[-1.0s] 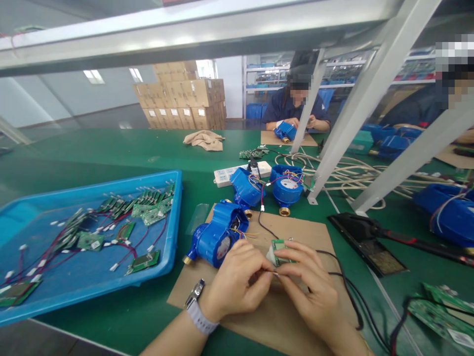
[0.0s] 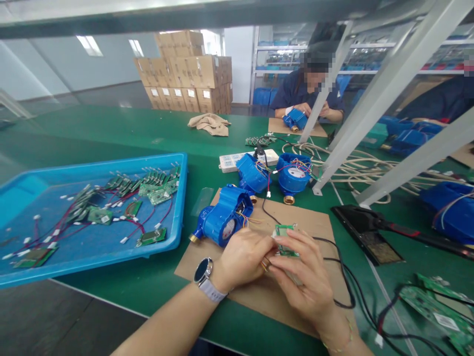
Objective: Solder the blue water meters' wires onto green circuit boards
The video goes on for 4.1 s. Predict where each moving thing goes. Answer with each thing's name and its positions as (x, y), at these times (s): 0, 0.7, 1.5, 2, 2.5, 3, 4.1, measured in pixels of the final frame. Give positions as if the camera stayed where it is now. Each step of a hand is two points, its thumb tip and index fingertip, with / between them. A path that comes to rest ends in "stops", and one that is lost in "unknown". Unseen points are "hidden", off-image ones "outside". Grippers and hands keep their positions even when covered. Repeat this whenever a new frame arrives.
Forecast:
black and red soldering iron: (415, 234) (415, 234) (415, 234) (415, 234) (415, 234) (415, 234) (432, 241)
bunch of thin coloured meter wires: (261, 257) (261, 255) (254, 254) (252, 258) (250, 258) (247, 256) (252, 260)
left hand: (273, 251)/(275, 251) (270, 248)/(271, 252) (273, 245)/(272, 252) (275, 249)/(272, 254) (273, 244)/(271, 250) (268, 241)/(265, 245) (267, 244)/(267, 247)
right hand: (277, 264)/(271, 263) (277, 262)/(273, 254) (286, 248)/(282, 247) (282, 248)/(279, 252) (303, 244)/(304, 233) (278, 248)/(291, 212) (390, 228)/(403, 232)

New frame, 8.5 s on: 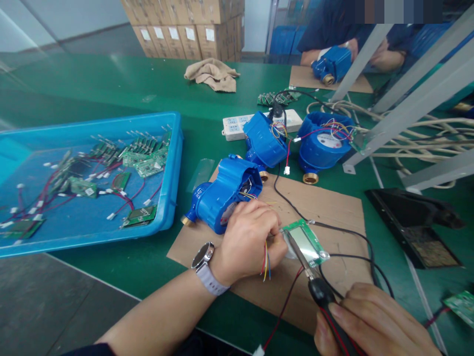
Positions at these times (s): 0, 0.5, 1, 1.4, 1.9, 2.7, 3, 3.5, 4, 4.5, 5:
black and red soldering iron: hidden hidden hidden (326, 283) (361, 260) (368, 263) (371, 264) (370, 265) (363, 264) (354, 265) (353, 267)
bunch of thin coloured meter wires: (266, 260) (266, 260) (266, 260) (263, 261) (267, 249) (278, 240) (280, 242) (279, 243) (278, 245) (275, 250) (273, 252)
left hand: (276, 234)/(276, 240) (278, 234)/(275, 240) (277, 233)/(276, 239) (280, 234)/(283, 226) (288, 247)/(291, 242) (284, 238)/(281, 247) (285, 239)/(281, 248) (284, 240)/(284, 249) (284, 241)/(283, 250) (286, 249)/(287, 252) (282, 249)/(285, 255)

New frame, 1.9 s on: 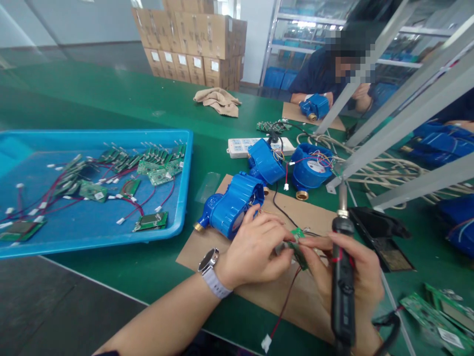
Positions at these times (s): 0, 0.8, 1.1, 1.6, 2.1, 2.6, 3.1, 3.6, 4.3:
black and red soldering iron: (343, 252) (348, 255) (350, 256) (349, 256) (344, 256) (339, 256) (338, 258) (334, 259) (344, 258)
bunch of thin coloured meter wires: (274, 249) (283, 242) (285, 243) (284, 244) (283, 245) (280, 250) (278, 252) (273, 262) (263, 264)
left hand: (291, 247)/(293, 243) (289, 239)/(286, 247) (289, 240)/(286, 247) (288, 241)/(288, 249) (288, 242)/(287, 250) (290, 248)/(289, 252) (286, 249)/(288, 255) (290, 252)/(293, 250) (289, 246)/(290, 254)

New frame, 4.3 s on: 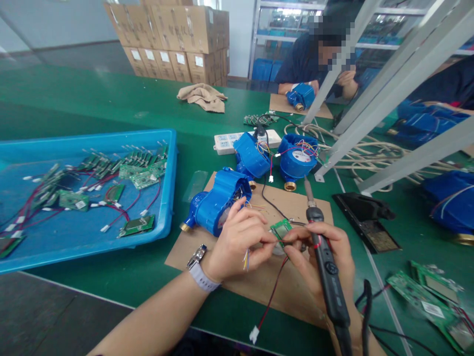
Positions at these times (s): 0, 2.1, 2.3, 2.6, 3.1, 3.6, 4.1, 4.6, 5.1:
black and red soldering iron: (322, 244) hidden hidden (306, 270) (304, 272) (302, 275) stops
bunch of thin coloured meter wires: (247, 258) (258, 255) stops
left hand: (272, 238)/(272, 246) (265, 231)/(266, 236) stops

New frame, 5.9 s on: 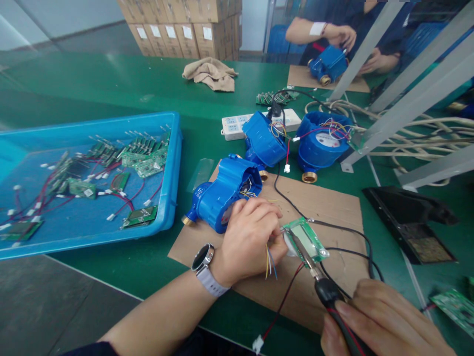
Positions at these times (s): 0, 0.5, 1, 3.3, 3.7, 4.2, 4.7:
green circuit board with LCD: (305, 242) (305, 242) (304, 242) (318, 241) (311, 244) (308, 240) (307, 239)
black and red soldering iron: (331, 298) (350, 288) (370, 278) (357, 273) (375, 277) (356, 269) (351, 266)
left hand: (278, 232)/(276, 238) (277, 233)/(278, 239) (278, 233)/(277, 238) (284, 249)/(294, 256) (289, 245)/(292, 253) (291, 248)/(295, 253) (293, 251)/(297, 253)

